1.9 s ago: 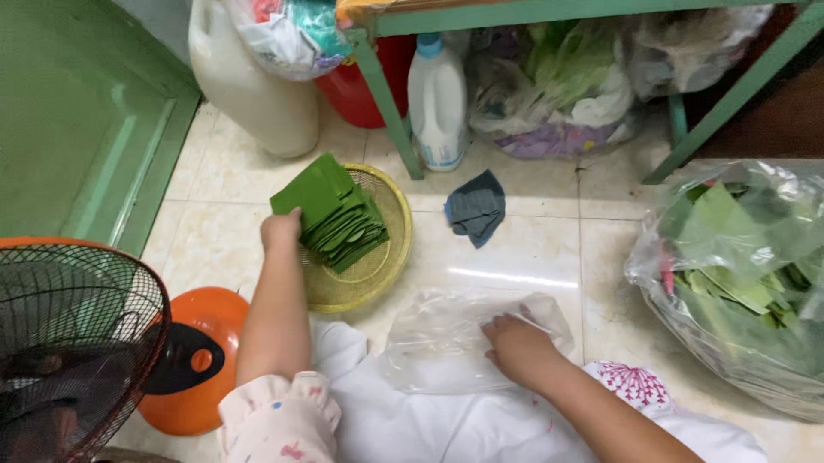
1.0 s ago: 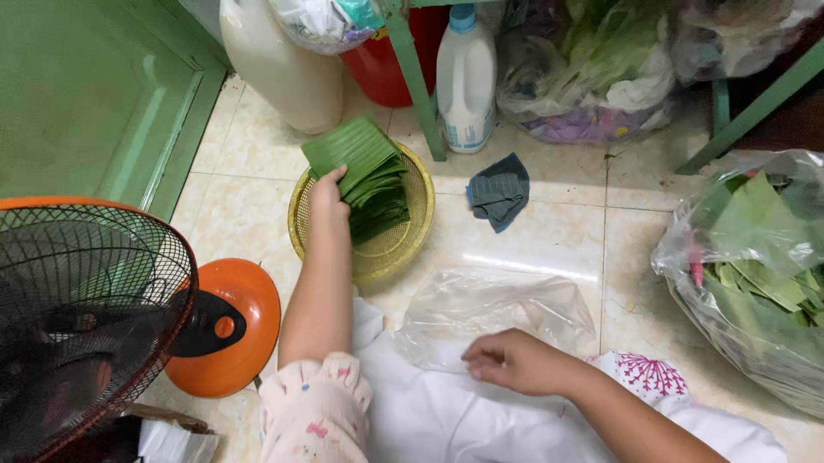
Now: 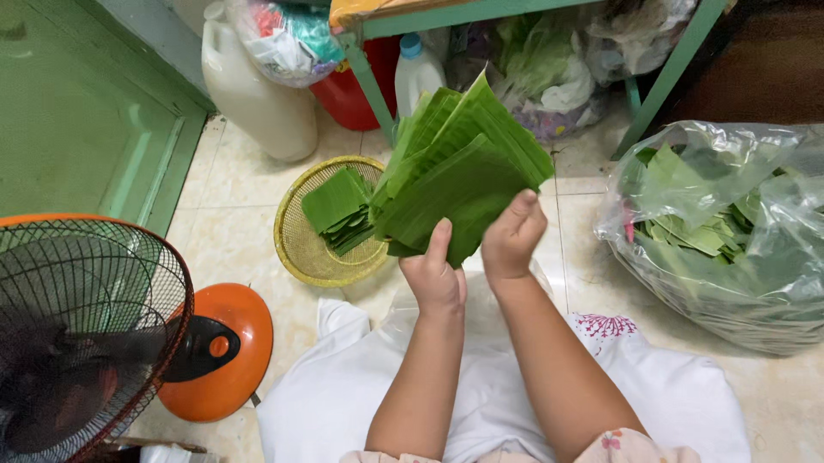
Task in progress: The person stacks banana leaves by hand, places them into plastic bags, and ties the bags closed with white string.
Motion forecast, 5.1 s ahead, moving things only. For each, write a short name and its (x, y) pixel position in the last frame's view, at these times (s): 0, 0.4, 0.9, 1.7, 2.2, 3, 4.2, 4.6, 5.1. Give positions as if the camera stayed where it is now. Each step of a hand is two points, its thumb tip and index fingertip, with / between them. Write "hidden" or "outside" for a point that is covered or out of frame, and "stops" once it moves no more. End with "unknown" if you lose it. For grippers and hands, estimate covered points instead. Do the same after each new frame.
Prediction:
stack of cut banana leaves: (460, 174) (446, 171) (493, 230) (502, 225) (465, 244) (476, 281) (478, 289) stops
stack of cut banana leaves: (337, 203) (337, 203) (337, 203) (337, 203) (337, 203) (337, 203) (337, 203) (346, 198) (369, 195)
small clear plastic bag: (479, 304) (479, 304) (479, 304) (479, 304) (479, 304) (471, 278) (478, 281) (490, 293) (490, 293)
yellow plastic basket: (339, 221) (339, 221) (339, 221) (339, 221) (339, 221) (339, 221) (339, 221) (339, 221) (365, 216)
left hand: (447, 227)/(420, 212) (426, 214)/(423, 201) (464, 269)/(436, 239) (481, 265)/(461, 228) (447, 267)/(435, 247) (465, 307)/(477, 286) (390, 200)/(388, 196) (332, 211)/(323, 228) (357, 203)/(355, 213)
right hand: (533, 202)/(501, 223) (741, 227)/(799, 213) (586, 235)/(546, 200) (516, 241)/(560, 223) (610, 206)/(593, 217) (530, 292)/(538, 281) (508, 319)/(515, 327) (470, 341)/(471, 318) (468, 345)/(462, 321)

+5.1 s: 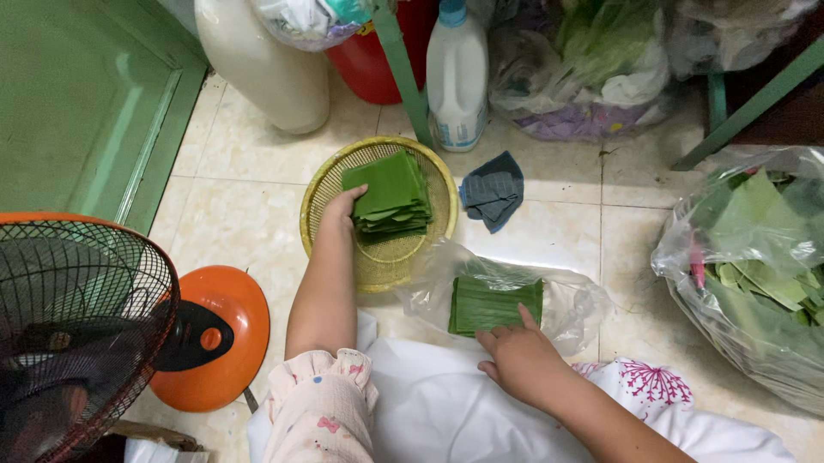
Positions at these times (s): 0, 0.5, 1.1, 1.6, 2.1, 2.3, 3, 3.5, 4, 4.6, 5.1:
stack of cut banana leaves: (385, 192) (433, 194) (453, 208) (532, 298) (519, 278) (515, 274) (521, 253) (521, 256) (535, 250) (528, 252) (495, 347)
yellow plastic basket: (379, 213) (423, 219) (444, 316) stops
left hand: (369, 191)/(366, 200) (412, 202)/(406, 203) (413, 242)/(389, 214) (491, 341)/(393, 250) (468, 289)/(451, 249) (474, 296)/(444, 257) (462, 270)/(481, 258) (479, 274)/(485, 266) (480, 266)/(497, 257) (514, 291)/(486, 245) (476, 368)/(497, 360)
right hand: (484, 372)/(480, 343) (478, 367)/(472, 343) (469, 327)/(479, 266) (476, 384)/(551, 301) (534, 328)/(619, 259) (580, 284)/(617, 218) (796, 275)/outside (611, 249)/(606, 271) (670, 262)/(554, 277) (596, 282)/(597, 238) (589, 301)/(583, 302)

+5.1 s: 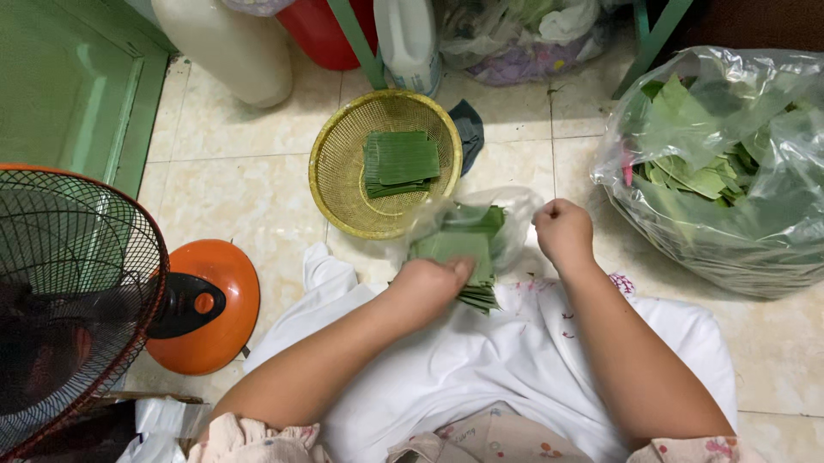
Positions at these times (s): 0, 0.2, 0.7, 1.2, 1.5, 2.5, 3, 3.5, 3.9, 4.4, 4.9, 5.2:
stack of cut banana leaves: (456, 261) (456, 256) (452, 235) (470, 218) (470, 222) (483, 228) (479, 230) (482, 246) stops
stack of cut banana leaves: (400, 162) (400, 162) (400, 162) (400, 162) (400, 162) (400, 162) (400, 162) (400, 162) (366, 141) (383, 148) (388, 126) (455, 160)
small clear plastic bag: (474, 231) (486, 236) (499, 233) (468, 230) (476, 231) (481, 235) (491, 233) (500, 239) (494, 261) stops
yellow plastic basket: (385, 165) (385, 165) (385, 165) (385, 165) (385, 165) (385, 165) (385, 165) (385, 165) (385, 165) (358, 150) (382, 156) (383, 165)
left hand: (442, 283)/(459, 273) (435, 270)/(445, 231) (447, 240)/(442, 217) (467, 248)/(479, 224) (459, 235)/(462, 217) (488, 236)/(460, 227) (416, 226)/(419, 221) (426, 216)/(435, 200) (361, 156)/(337, 170) (374, 164)/(362, 172) (369, 147)/(360, 137) (440, 179)/(395, 156)
right hand: (544, 223)/(539, 225) (524, 235)/(516, 240) (513, 219)/(516, 220) (530, 234)/(528, 240) (534, 233)/(529, 245) (542, 220)/(536, 226) (580, 219)/(576, 222) (480, 266)/(468, 228) (489, 274)/(477, 229) (472, 283)/(468, 226) (481, 227)/(478, 223) (498, 181)/(499, 156)

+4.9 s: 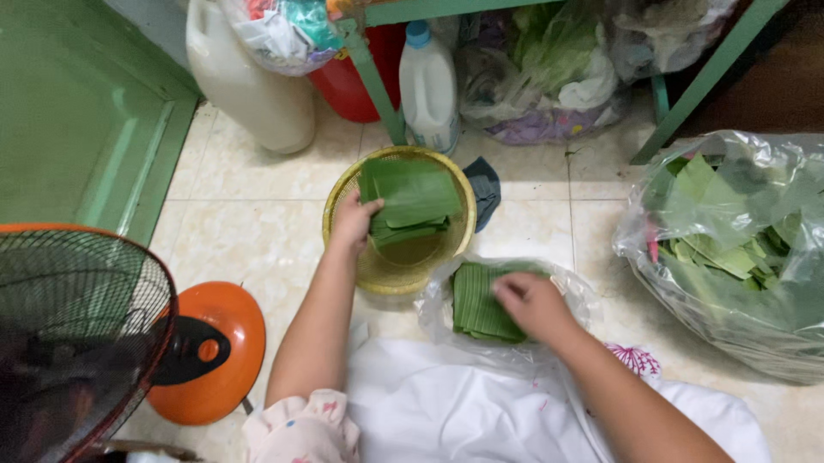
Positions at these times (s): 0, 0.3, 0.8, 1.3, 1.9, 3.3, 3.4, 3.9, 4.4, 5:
stack of cut banana leaves: (409, 199) (477, 248) (526, 237) (513, 239) (517, 277) (515, 304) (511, 303) (508, 310) (525, 332) (501, 307)
left hand: (385, 206)/(377, 194) (459, 253)/(413, 223) (512, 252)/(459, 246) (474, 256)/(468, 239) (489, 288)/(480, 261) (511, 316)/(486, 285) (504, 318)/(481, 288) (468, 307)/(457, 275) (508, 316)/(519, 287) (490, 300)/(502, 296)
right hand: (497, 295)/(493, 289) (517, 255)/(517, 227) (564, 271)/(532, 268) (593, 240)/(580, 265) (579, 253)/(562, 255) (554, 298)/(557, 305) (570, 288)/(562, 294) (568, 293)/(572, 279) (515, 321)/(509, 273) (498, 368)/(477, 349)

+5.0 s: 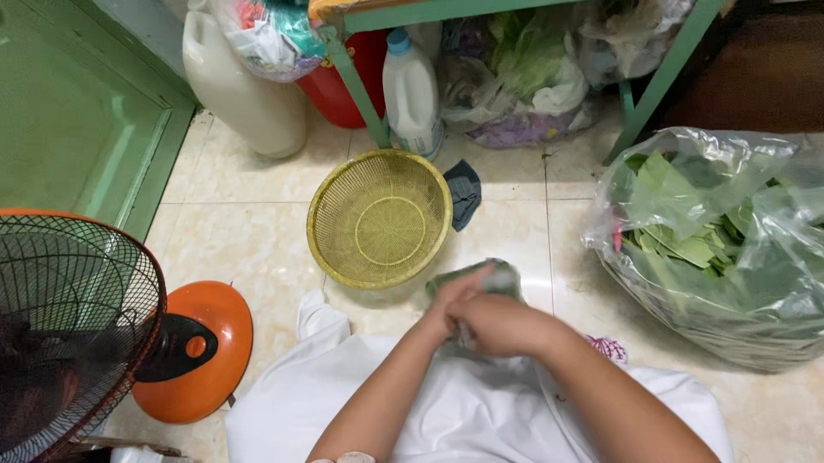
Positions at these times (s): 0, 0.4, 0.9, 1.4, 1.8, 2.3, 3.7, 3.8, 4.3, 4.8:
stack of cut banana leaves: (476, 293) (485, 311) (488, 304) (484, 297) (484, 303) (482, 308) (492, 324) (492, 324) (492, 321) (485, 320)
small clear plastic bag: (476, 296) (483, 303) (490, 303) (484, 295) (482, 300) (481, 305) (490, 318) stops
left hand: (471, 291)/(482, 288) (486, 268)/(486, 287) (495, 297)/(489, 298) (447, 317)/(440, 330) (472, 301)/(473, 317) (463, 324)/(462, 330) (485, 302)/(489, 304) (484, 302)/(488, 305) (490, 312)/(489, 305) (491, 312)/(484, 322)
right hand: (473, 351)/(454, 333) (475, 291)/(477, 228) (496, 287)/(496, 295) (521, 266)/(528, 278) (504, 254)/(497, 274) (497, 260)/(494, 281) (494, 316)/(488, 305) (492, 319)/(491, 308) (493, 321)/(493, 313) (496, 310)/(496, 318)

